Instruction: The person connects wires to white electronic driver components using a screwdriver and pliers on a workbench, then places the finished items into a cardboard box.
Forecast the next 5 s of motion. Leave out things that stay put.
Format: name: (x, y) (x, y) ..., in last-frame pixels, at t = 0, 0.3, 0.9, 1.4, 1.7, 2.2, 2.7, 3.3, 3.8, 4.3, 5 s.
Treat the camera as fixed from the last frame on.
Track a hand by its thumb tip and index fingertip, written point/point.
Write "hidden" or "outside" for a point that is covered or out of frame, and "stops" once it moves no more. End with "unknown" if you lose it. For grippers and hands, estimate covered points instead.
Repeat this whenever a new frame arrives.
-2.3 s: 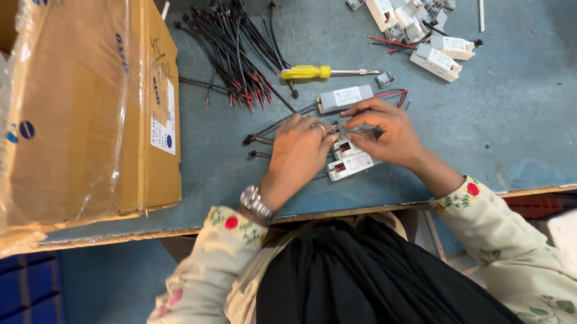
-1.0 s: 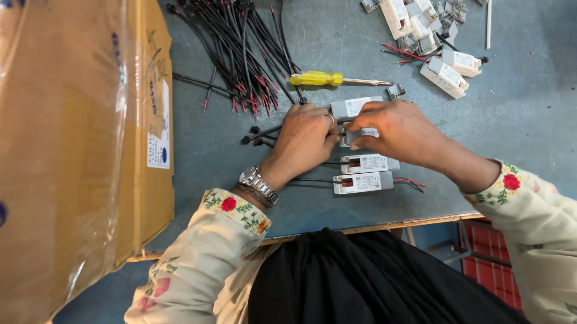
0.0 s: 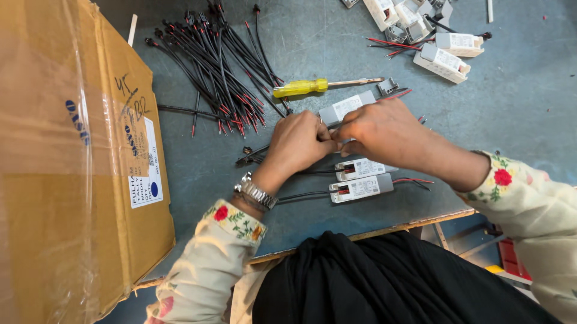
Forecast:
white driver with black cable: (362, 188) (362, 188) (362, 188) (375, 179) (374, 183) (372, 182) (369, 177) (378, 180) stops
white driver with open terminal: (442, 63) (442, 63) (455, 64) (445, 72) (439, 80) stops
small grey plastic cap: (387, 86) (387, 86) (387, 86) (387, 86) (387, 86) (405, 59) (349, 174) (364, 183) (404, 158) (348, 165) (347, 166)
left hand: (335, 146)/(326, 144) (333, 147)/(324, 145) (348, 183)/(340, 168) (349, 192)/(343, 179) (349, 195)/(342, 183) (346, 196)/(339, 183) (346, 188)/(342, 176) (356, 189)/(360, 180) (338, 184)/(338, 177) (330, 171)/(329, 161) (325, 169)/(328, 167)
right hand: (345, 155)/(343, 141) (345, 153)/(339, 135) (454, 78)/(465, 61) (436, 77)/(452, 66) (374, 52)/(370, 47) (394, 75)/(394, 59) (352, 188)/(344, 169) (365, 197)/(369, 179) (402, 171)/(408, 144) (351, 177)/(341, 153) (349, 179)/(341, 160)

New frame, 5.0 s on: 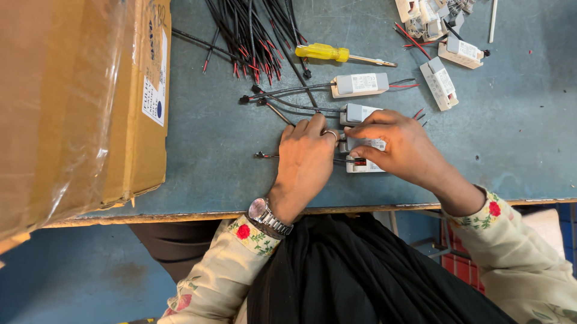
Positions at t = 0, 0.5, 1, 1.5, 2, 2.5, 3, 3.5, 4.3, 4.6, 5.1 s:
white driver with black cable: (368, 143) (366, 139) (370, 137) (378, 142) (383, 137) stops
white driver with black cable: (371, 164) (371, 164) (371, 164) (371, 164) (383, 162) (384, 163) (385, 165) (383, 164) (383, 164) (383, 166) (387, 157)
small grey plastic cap: (352, 142) (352, 140) (350, 137) (357, 140) (366, 135) stops
small grey plastic cap: hidden hidden hidden hidden (428, 133) (400, 156) (373, 166) (370, 164) hidden hidden (371, 161)
left hand: (331, 141)/(332, 140) (331, 144)/(332, 143) (336, 144)/(334, 142) (339, 145)/(337, 141) (363, 173)/(361, 162) (358, 171)/(358, 162) (356, 169)/(355, 165) (354, 167)/(352, 166) (364, 171)/(355, 166) (360, 171)/(348, 170) (372, 169)/(356, 159)

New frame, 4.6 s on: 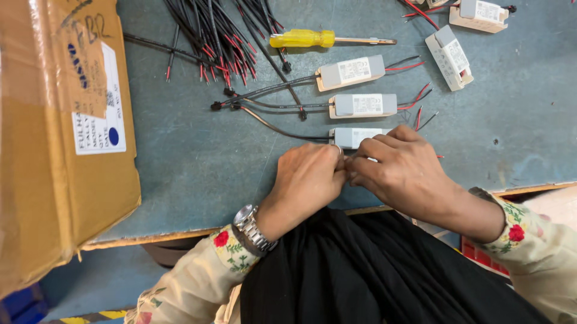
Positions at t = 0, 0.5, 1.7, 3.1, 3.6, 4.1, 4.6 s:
yellow-handled screwdriver: (327, 39) (327, 39) (476, 62) (392, 180) (518, 167) (404, 135) (400, 100)
white driver with black cable: (371, 162) (376, 151) (377, 142) (369, 149) (371, 157) stops
left hand: (345, 170)/(332, 169) (357, 169)/(340, 158) (350, 170)/(342, 148) (340, 162)/(333, 160) (332, 138)/(332, 120) (328, 135)/(328, 128) (325, 134)/(327, 129)
right hand: (352, 179)/(356, 168) (383, 73)/(375, 62) outside/(543, 34) (419, 175)/(398, 174) outside/(500, 158) (438, 117)/(407, 134) (449, 75)/(411, 102)

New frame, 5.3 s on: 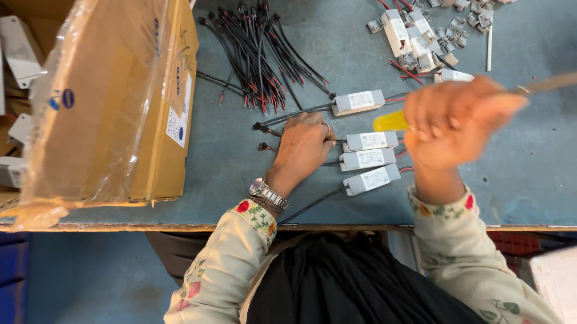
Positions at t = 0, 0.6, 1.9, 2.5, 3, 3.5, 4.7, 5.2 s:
yellow-handled screwdriver: (460, 106) (374, 135) (375, 70) (440, 104) (407, 205) (363, 149) (440, 187) (435, 195)
white driver with black cable: (359, 102) (359, 102) (351, 110) (356, 118) (356, 118) (356, 118) (364, 126) (391, 102)
white driver with black cable: (371, 141) (361, 136) (368, 140) (368, 140) (368, 140) (368, 140) (375, 144) (395, 110)
white driver with black cable: (368, 159) (368, 159) (368, 159) (368, 159) (368, 159) (368, 159) (357, 167) (396, 112)
white driver with black cable: (371, 180) (371, 180) (371, 180) (371, 180) (371, 180) (371, 180) (350, 195) (373, 125)
small grey plastic cap: (350, 161) (350, 161) (350, 161) (350, 161) (350, 161) (350, 161) (337, 161) hidden
small grey plastic cap: (353, 185) (353, 185) (353, 185) (353, 185) (353, 185) (353, 185) (335, 181) hidden
bunch of black wires with red tips: (252, 57) (252, 57) (252, 57) (252, 57) (252, 57) (251, 50) (283, 45) (283, 45)
left hand: (332, 144)/(331, 142) (328, 142)/(328, 139) (326, 128)/(326, 112) (354, 159)/(333, 107) (342, 192)/(329, 131) (278, 123)/(273, 102) (322, 151)/(323, 145) (383, 39)/(380, 24)
right hand: (452, 102)/(432, 113) (395, 130)/(382, 146) (393, 57)/(375, 82) (448, 95)/(426, 117) (371, 220)/(380, 172) (343, 164)/(333, 131) (417, 174)/(419, 162) (407, 181)/(411, 171)

